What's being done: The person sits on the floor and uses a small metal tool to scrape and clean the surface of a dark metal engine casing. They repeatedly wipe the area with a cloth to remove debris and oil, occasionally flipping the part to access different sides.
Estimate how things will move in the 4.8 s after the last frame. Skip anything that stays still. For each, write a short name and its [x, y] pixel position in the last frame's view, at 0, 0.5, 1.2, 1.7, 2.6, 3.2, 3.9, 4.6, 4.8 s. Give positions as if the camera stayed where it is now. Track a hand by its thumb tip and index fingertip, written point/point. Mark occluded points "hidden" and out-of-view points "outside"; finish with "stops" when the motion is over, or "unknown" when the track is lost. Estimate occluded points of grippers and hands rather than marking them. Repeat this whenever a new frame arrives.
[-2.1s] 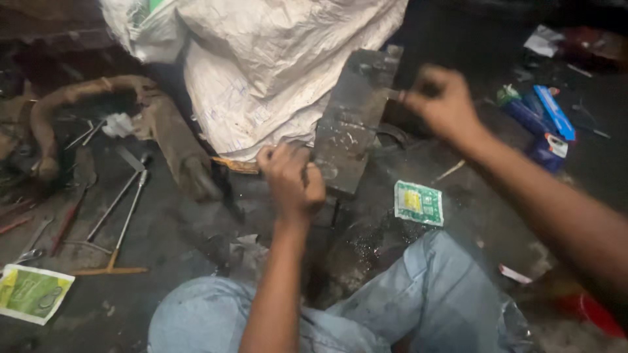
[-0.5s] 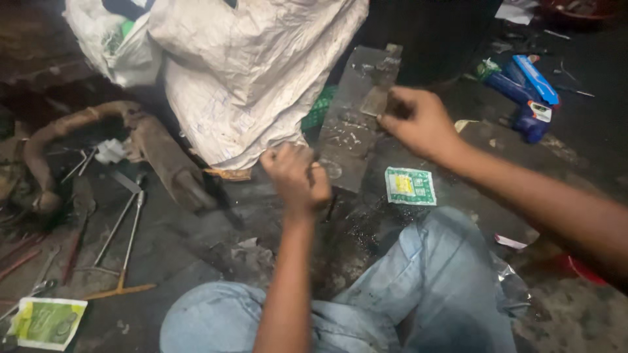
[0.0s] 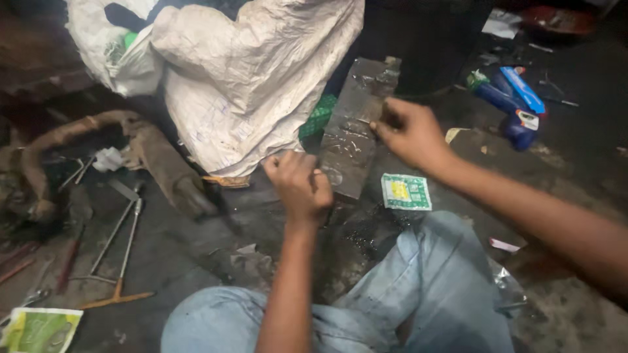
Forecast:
small thin metal scraping tool: [367, 123] [370, 123] [362, 115] [365, 105] hidden hidden [389, 46] [382, 174] [378, 187]
left hand: [320, 172]/[316, 168] [320, 172]/[315, 165] [326, 174]/[319, 170] [323, 173]/[318, 169] [332, 173]/[323, 167] [330, 172]/[322, 167] [331, 172]/[325, 171] [315, 159]/[310, 149] [326, 154]/[320, 144]
right hand: [381, 113]/[387, 103] [374, 110]/[375, 92] [371, 108]/[370, 91] [373, 102]/[373, 85] [372, 105]/[374, 92] [367, 110]/[360, 93] [399, 55]/[404, 39] [386, 175]/[393, 170] [384, 181]/[387, 180]

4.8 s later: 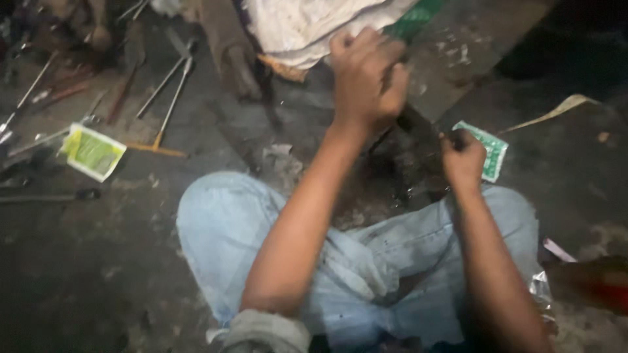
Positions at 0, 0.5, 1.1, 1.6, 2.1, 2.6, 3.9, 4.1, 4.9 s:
dark metal engine casing: [456, 49] [483, 49] [453, 21] [425, 20] [438, 20] [436, 22] [401, 47] [425, 47] [368, 80]
small thin metal scraping tool: [442, 135] [459, 128] [478, 121] [462, 136] [454, 128] [461, 151] stops
left hand: [402, 68]/[400, 53] [392, 78]/[393, 60] [358, 68]/[361, 60] [348, 66]/[347, 55] [356, 68]/[354, 60] [359, 79]/[356, 71] [363, 150]/[379, 144] [365, 145]/[382, 141] [268, 146]/[286, 141]
right hand: [446, 133]/[450, 133] [444, 140]/[441, 142] [437, 140]/[439, 142] [435, 145]/[437, 146] [429, 147]/[432, 143] [361, 132]/[373, 112] [484, 76]/[474, 43] [503, 99]/[508, 35] [419, 175]/[448, 115]

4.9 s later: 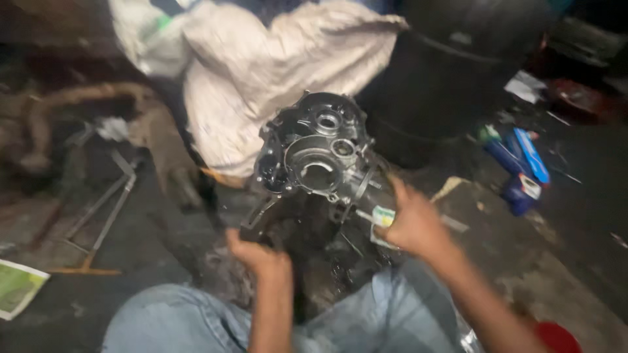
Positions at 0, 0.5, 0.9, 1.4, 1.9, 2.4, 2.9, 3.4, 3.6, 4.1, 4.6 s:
dark metal engine casing: [319, 152] [342, 127] [338, 113] [341, 125] [380, 95] [394, 107] [382, 109] [359, 122] [339, 121] [335, 117] [321, 107]
dirty grey rag: [238, 277] [238, 277] [238, 277] [238, 277] [238, 277] [268, 225] [394, 218] [355, 122] [337, 76] [325, 60] outside
left hand: [237, 219]/[253, 213] [286, 164]/[279, 150] [291, 163]/[286, 148] [302, 157]/[294, 142] [368, 143]/[333, 109] [355, 133]/[342, 123] [339, 131]/[329, 116] [330, 145]/[320, 134] [315, 150]/[309, 138] [306, 148]/[300, 124] [291, 142]/[286, 131]
right hand: [377, 229]/[392, 173] [315, 204]/[342, 175] [319, 191]/[347, 160] [328, 191]/[346, 162] [310, 218]/[343, 193] [273, 254]/[268, 240] [415, 215]/[400, 195] unknown

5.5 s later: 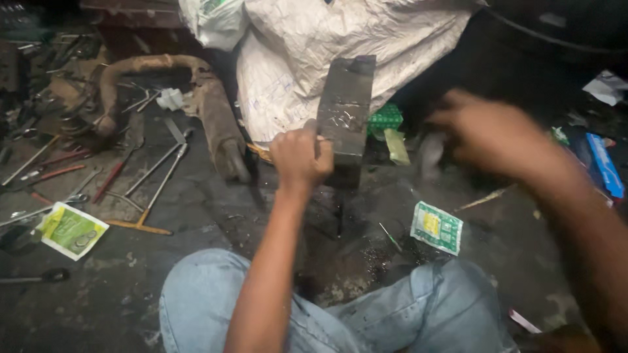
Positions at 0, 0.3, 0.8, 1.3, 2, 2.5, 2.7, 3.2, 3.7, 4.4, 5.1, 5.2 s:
dark metal engine casing: [343, 116] [351, 118] [385, 132] [402, 130] [410, 163] [395, 156] [385, 158] [383, 149] [397, 137] [399, 151] [406, 140] [401, 137]
dirty grey rag: [432, 155] [336, 90] [464, 141] [426, 171] [474, 119] [440, 112] [426, 107] [424, 101] [465, 102] [488, 84] [476, 95] [458, 103]
left hand: [326, 141]/[319, 137] [342, 147]/[329, 140] [351, 158]/[345, 144] [362, 158]/[357, 135] [352, 160]/[360, 142] [374, 153]/[343, 101] [328, 127]/[365, 75] [381, 137]/[347, 78] [400, 175]/[362, 93] [390, 178]/[360, 90] [398, 163]/[353, 78] [398, 157]/[350, 75]
right hand: [444, 143]/[422, 126] [376, 112]/[360, 79] [490, 136]/[470, 106] [446, 203]/[436, 176] [483, 124]/[471, 107] [448, 112]/[453, 86] [435, 112]/[439, 87] [429, 101]/[431, 85] [480, 70]/[499, 39] [507, 53]/[508, 24] [508, 92]/[506, 65] [487, 136]/[476, 109]

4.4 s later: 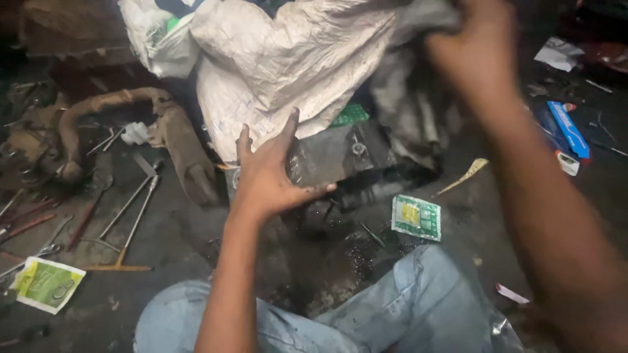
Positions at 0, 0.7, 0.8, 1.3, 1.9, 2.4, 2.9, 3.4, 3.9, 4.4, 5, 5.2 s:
dark metal engine casing: [339, 165] [343, 152] [337, 150] [343, 146] [340, 142] [348, 140] [343, 131] [335, 129] [332, 139] [330, 130] [337, 130] [337, 128]
dirty grey rag: [417, 83] [413, 94] [399, 103] [414, 76] [506, 115] [415, 137] [372, 158] [383, 141] [364, 202] [346, 155] [317, 193] [324, 216]
left hand: [333, 193]/[288, 108] [338, 177]/[279, 97] [338, 171]/[275, 95] [336, 167]/[276, 96] [334, 155]/[266, 99] [337, 154]/[270, 94] [338, 143]/[272, 95] [332, 140]/[262, 94] [331, 145]/[259, 94] [331, 140]/[252, 89] [341, 142]/[262, 88] [340, 143]/[258, 84]
right hand: [426, 52]/[421, 23] [440, 88]/[434, 61] [430, 133]/[416, 108] [419, 82]/[428, 55] [529, 75]/[546, 60] [417, 156]/[419, 136] [368, 190]/[364, 172] [375, 156]/[379, 147] [365, 190]/[366, 180] [344, 180]/[334, 157] [320, 199]/[319, 182] [343, 180]/[343, 173]

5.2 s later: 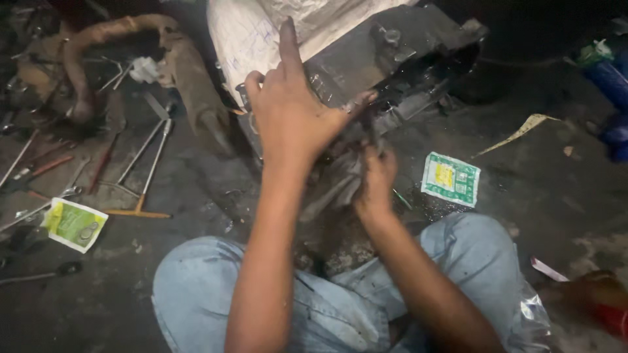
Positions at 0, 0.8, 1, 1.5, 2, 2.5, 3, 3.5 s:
dirty grey rag: [343, 181] [348, 140] [346, 159] [352, 146] [330, 167] [373, 113] [366, 171] [385, 138]
left hand: [372, 98]/[276, 17] [371, 100]/[286, 33] [373, 99]/[285, 35] [371, 99]/[287, 34] [369, 93]/[288, 35] [367, 89]/[286, 34] [369, 88]/[286, 30] [371, 89]/[298, 33]
right hand: [368, 143]/[368, 135] [345, 149]/[346, 124] [343, 138]/[339, 126] [387, 122]/[378, 114] [350, 161]/[346, 132] [384, 129]/[375, 108] [383, 154]/[397, 140] [380, 159]/[379, 140]

